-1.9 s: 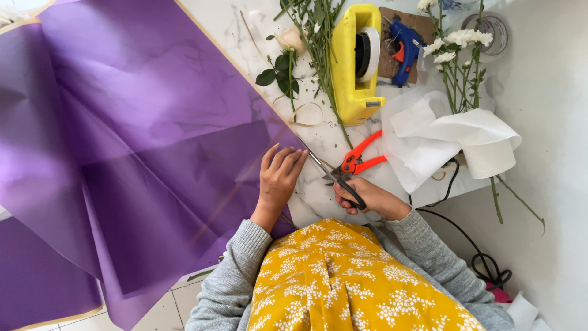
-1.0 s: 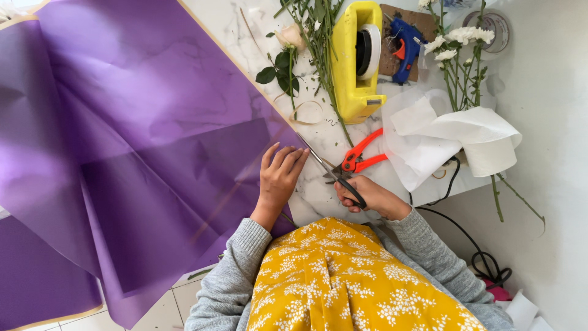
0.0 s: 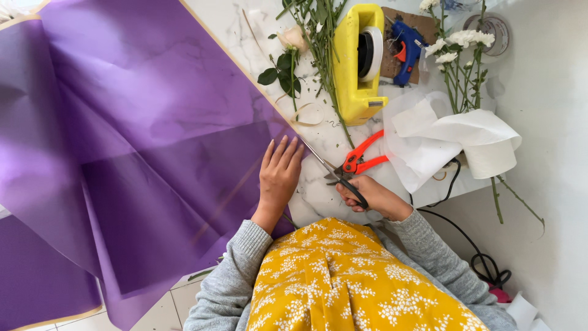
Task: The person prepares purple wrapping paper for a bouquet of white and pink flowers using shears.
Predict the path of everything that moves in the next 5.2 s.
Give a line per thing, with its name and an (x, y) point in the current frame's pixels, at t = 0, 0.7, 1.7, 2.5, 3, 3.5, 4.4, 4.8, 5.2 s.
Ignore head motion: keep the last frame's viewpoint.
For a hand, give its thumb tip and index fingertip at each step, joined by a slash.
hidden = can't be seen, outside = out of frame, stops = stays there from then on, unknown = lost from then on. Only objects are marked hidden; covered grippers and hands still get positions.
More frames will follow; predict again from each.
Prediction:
black-handled scissors: (334, 174) (339, 171) (336, 168) (337, 158) (335, 158) (334, 156) (332, 157) (331, 157) (328, 152)
left hand: (299, 153)/(303, 145) (300, 159)/(307, 149) (302, 160)/(309, 152) (308, 160)/(314, 153) stops
right hand: (333, 186)/(345, 202) (336, 181)/(349, 197) (333, 176)/(346, 193) (333, 165)/(346, 181) (333, 164)/(344, 182) (332, 162)/(343, 179) (326, 163)/(336, 180) (326, 164)/(337, 180) (322, 158)/(332, 175)

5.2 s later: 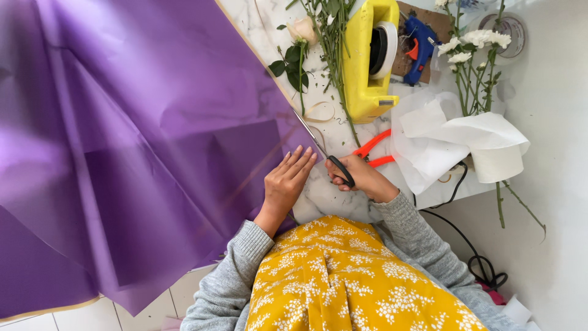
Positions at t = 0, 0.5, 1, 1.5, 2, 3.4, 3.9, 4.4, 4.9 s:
translucent purple wrapping paper with gold border: (148, 132) (153, 132) (143, 136) (145, 142) (148, 145) (148, 149) stops
left hand: (309, 164)/(317, 155) (317, 168)/(310, 143) (298, 150)/(273, 103) (302, 159)/(278, 108) (304, 164)/(279, 110) (307, 169)/(283, 115) stops

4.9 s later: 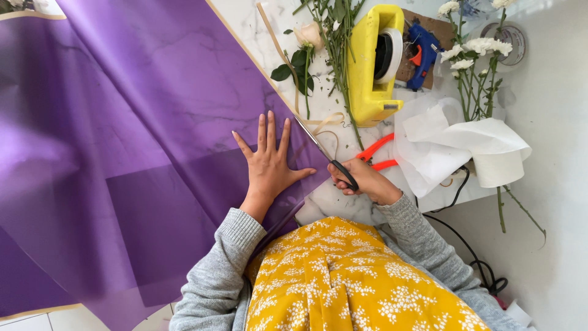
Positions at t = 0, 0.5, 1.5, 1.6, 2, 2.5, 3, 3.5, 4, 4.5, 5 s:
black-handled scissors: (330, 159) (329, 155) (326, 150) (325, 150) (323, 153) (310, 170) (310, 171) (310, 171) (311, 171) (310, 171) (308, 166)
translucent purple wrapping paper with gold border: (157, 150) (158, 151) (160, 156) (159, 157) (156, 162) (139, 154) (143, 152) (140, 147) stops
left hand: (313, 172)/(290, 119) (314, 176)/(292, 122) (316, 185)/(297, 129) unknown
right hand: (326, 165)/(335, 182) (325, 159)/(335, 177) (321, 154)/(331, 171) (320, 153)/(328, 171) (319, 157)/(328, 174) (307, 175)/(314, 193) (306, 175)/(312, 193) (306, 175)/(310, 194) (306, 177)/(311, 193) (307, 174)/(310, 193) (303, 168)/(307, 188)

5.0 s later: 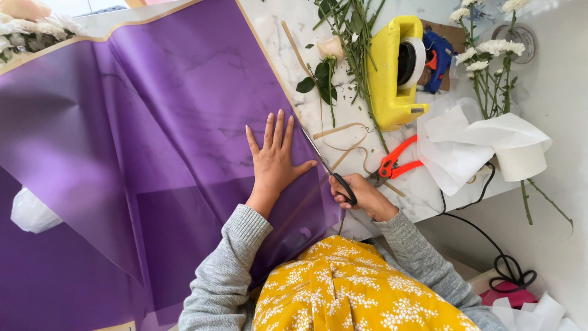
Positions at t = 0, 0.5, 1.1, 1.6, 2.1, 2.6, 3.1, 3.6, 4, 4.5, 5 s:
black-handled scissors: (332, 172) (329, 168) (326, 163) (322, 158) (319, 154) stops
left hand: (314, 166)/(292, 117) (314, 165)/(292, 116) (314, 166)/(292, 117) (313, 166)/(292, 118) (313, 169)/(292, 121) (313, 176)/(294, 127) (295, 139)/(275, 92) (298, 144)/(275, 96) (298, 151)/(276, 100) unknown
right hand: (328, 174)/(332, 194) (324, 170)/(329, 189) (322, 164)/(327, 183) (318, 159)/(324, 178) (314, 154)/(319, 174) (311, 154)/(315, 174) (312, 159)/(315, 179) stops

